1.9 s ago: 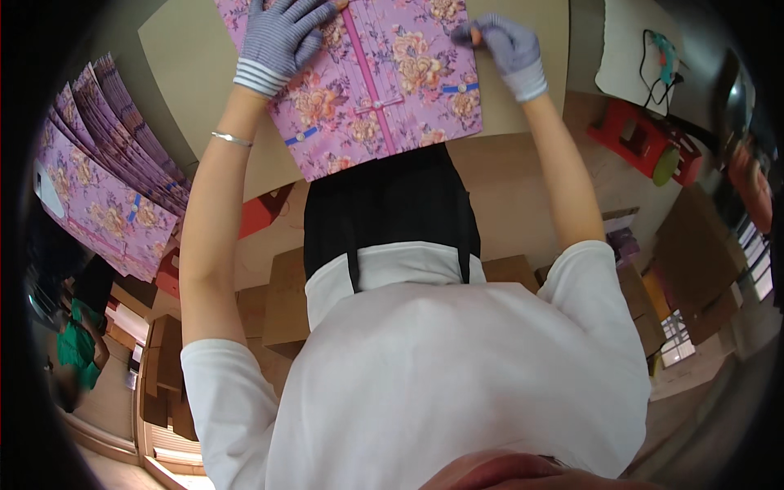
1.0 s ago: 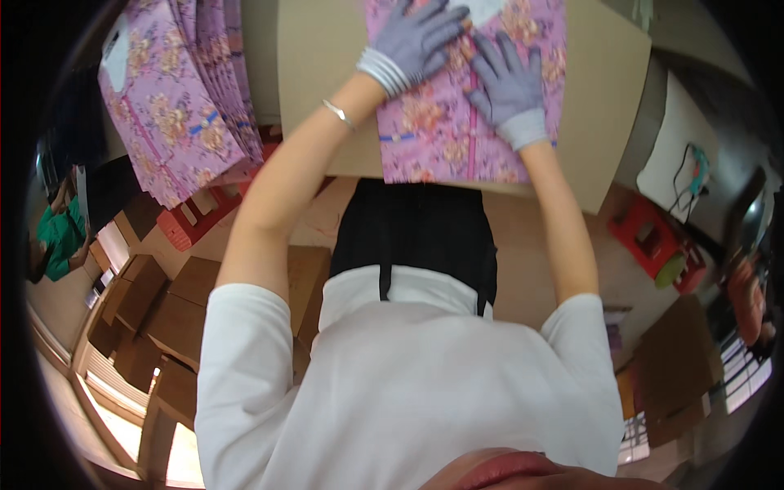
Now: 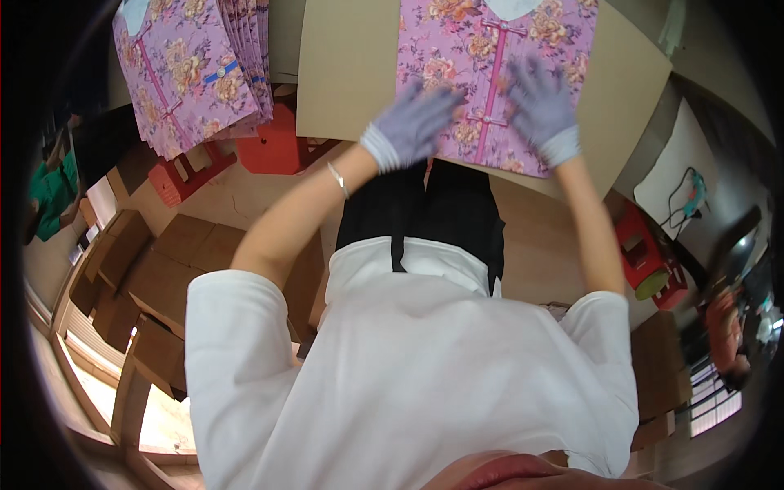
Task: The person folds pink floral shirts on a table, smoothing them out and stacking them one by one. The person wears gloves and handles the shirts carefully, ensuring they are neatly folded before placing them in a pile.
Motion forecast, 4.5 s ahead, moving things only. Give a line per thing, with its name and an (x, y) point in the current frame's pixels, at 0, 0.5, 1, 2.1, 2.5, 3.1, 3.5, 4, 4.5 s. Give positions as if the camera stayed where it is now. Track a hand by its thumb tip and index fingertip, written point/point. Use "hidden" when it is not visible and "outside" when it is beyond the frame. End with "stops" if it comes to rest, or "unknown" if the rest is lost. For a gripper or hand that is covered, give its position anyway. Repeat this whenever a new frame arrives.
pink floral paper shirt: (495, 67) (495, 75) (603, 104) (265, 37) (156, 96) (161, 56) stops
pink floral paper shirt: (355, 67) (355, 67) (355, 67) (355, 67) (355, 67) (494, 36) (498, 53) (529, 77) (494, 71)
left hand: (441, 142)/(462, 106) (373, 118)/(380, 111) (469, 203)/(493, 175) (309, 117)/(305, 94) (210, 124)/(219, 118) (273, 115)/(285, 106) (404, 90)/(386, 53) (305, 19)/(299, 9) (473, 74)/(477, 36)
right hand: (515, 106)/(506, 74) (465, 168)/(482, 132) (570, 158)/(575, 142) (442, 226)/(481, 143) (498, 168)/(495, 139) (597, 155)/(606, 148) (623, 142)/(646, 146) (663, 217)/(675, 205) (517, 93)/(532, 69)

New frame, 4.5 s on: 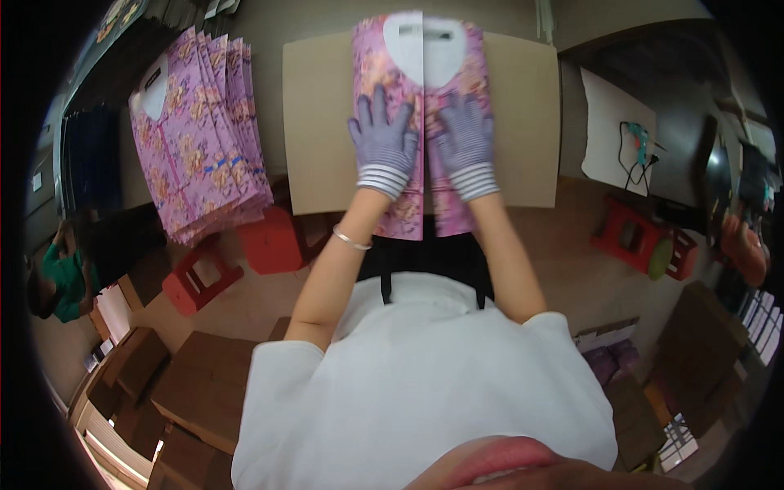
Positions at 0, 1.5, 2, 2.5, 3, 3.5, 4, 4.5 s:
pink floral paper shirt: (423, 125) (416, 122) (424, 130) (423, 130) (420, 130) (420, 127) (411, 77) (414, 76)
left hand: (406, 131)/(399, 103) (366, 97)/(345, 68) (424, 130)/(417, 97) (422, 170)/(420, 130) (422, 168)/(421, 130) (422, 169)/(422, 130) (415, 141)/(424, 106) (408, 77)/(407, 47)
right hand: (442, 132)/(445, 110) (519, 139)/(519, 123) (438, 154)/(446, 147) (437, 153)/(445, 146) (438, 154)/(446, 146) (440, 176)/(451, 155) (442, 185)/(451, 161) (440, 187)/(450, 165)

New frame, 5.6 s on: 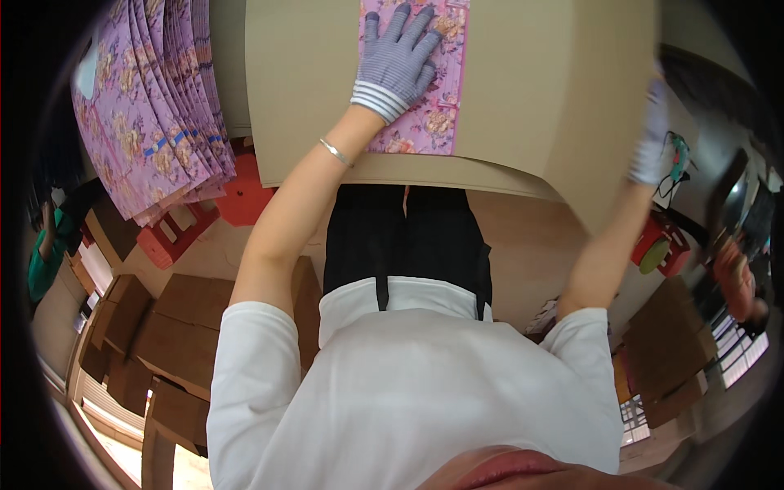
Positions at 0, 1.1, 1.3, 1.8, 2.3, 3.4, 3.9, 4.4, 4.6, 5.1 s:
pink floral paper shirt: (458, 51) (465, 64) (464, 66) (465, 63) (464, 53) (466, 46) (451, 85) (462, 68) (460, 62) (454, 79)
left hand: (428, 69)/(436, 30) (433, 70)/(456, 41) (431, 71)/(456, 40) (431, 73)/(457, 40) (429, 77)/(456, 48) (416, 78)/(450, 51) (403, 109)/(436, 88) (400, 126)/(429, 107) (405, 124)/(433, 104) (410, 113)/(434, 85)
right hand: (650, 84)/(631, 44) (476, 44)/(506, 21) (477, 45)/(509, 21) (475, 47)/(509, 22) (468, 48)/(501, 18) outside (455, 186)/(456, 148) outside outside (418, 232)/(409, 217)

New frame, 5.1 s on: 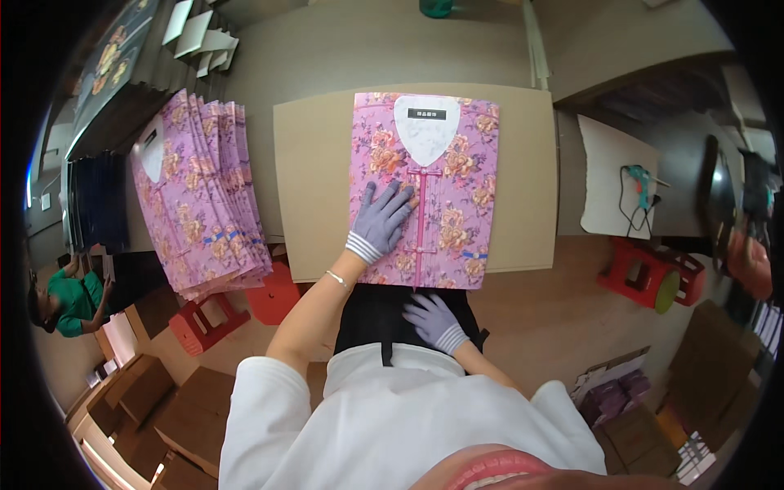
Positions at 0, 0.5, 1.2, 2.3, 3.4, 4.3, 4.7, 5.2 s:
pink floral paper shirt: (423, 190) (423, 200) (178, 208) stops
pink floral paper shirt: (314, 184) (314, 184) (314, 184) (384, 201) (450, 193) (425, 181) (429, 183) (421, 195)
left hand: (398, 222)/(412, 197) (382, 249)/(374, 230) (178, 233)/(165, 223) (208, 155)/(185, 149) (271, 174)/(254, 158) (362, 195)/(349, 158) (410, 190)/(399, 155) (309, 181)/(292, 153)
right hand: (421, 319)/(412, 308) (492, 256)/(495, 256) (505, 197)/(522, 177) (561, 232)/(562, 224) (624, 262)/(621, 248) (489, 180)/(492, 158) (451, 176)/(460, 149) (573, 189)/(585, 171)

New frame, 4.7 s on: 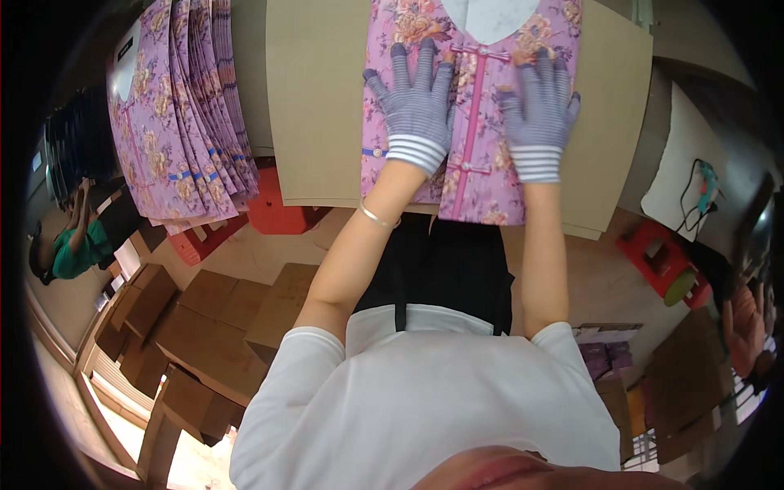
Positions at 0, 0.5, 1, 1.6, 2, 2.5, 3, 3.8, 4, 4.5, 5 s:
pink floral paper shirt: (473, 98) (463, 114) (467, 116) (470, 122) (475, 109) (473, 75) (472, 80) (473, 85) (470, 84) (471, 84) (482, 98)
left hand: (450, 105)/(442, 57) (303, 85)/(283, 47) (456, 108)/(445, 58) (448, 157)/(449, 113) (448, 157)/(450, 113) (440, 104)/(456, 57) (435, 46)/outside (431, 104)/(435, 59) stops
right hand: (510, 98)/(529, 68) (653, 166)/(668, 149) (473, 177)/(481, 157) (473, 161)/(479, 149) (466, 170)/(479, 156) (463, 183)/(475, 167) (464, 183)/(475, 168) (686, 147)/(669, 129) (688, 126)/(682, 114) (568, 80)/(582, 54) (500, 85)/(521, 59)

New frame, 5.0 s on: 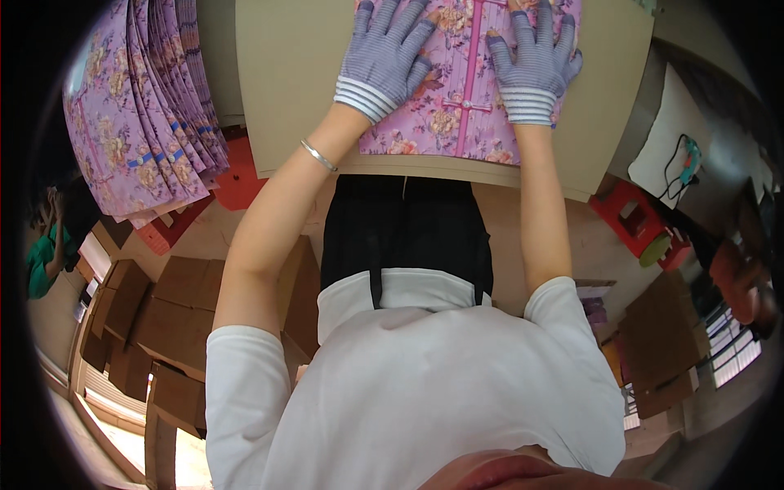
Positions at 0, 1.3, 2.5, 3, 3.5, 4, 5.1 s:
pink floral paper shirt: (472, 55) (479, 13) outside (506, 51) (221, 96) (119, 110) (92, 126)
pink floral paper shirt: (289, 67) (289, 67) (289, 67) (289, 67) (289, 67) (450, 42) (489, 58)
left hand: (425, 64)/(428, 16) (429, 79)/(457, 45) (441, 46)/(471, 15) (420, 25)/outside (197, 141)/(168, 119) (111, 140)/(93, 134) (359, 77)/(348, 22)
right hand: (497, 44)/(522, 19) (488, 3)/outside unknown

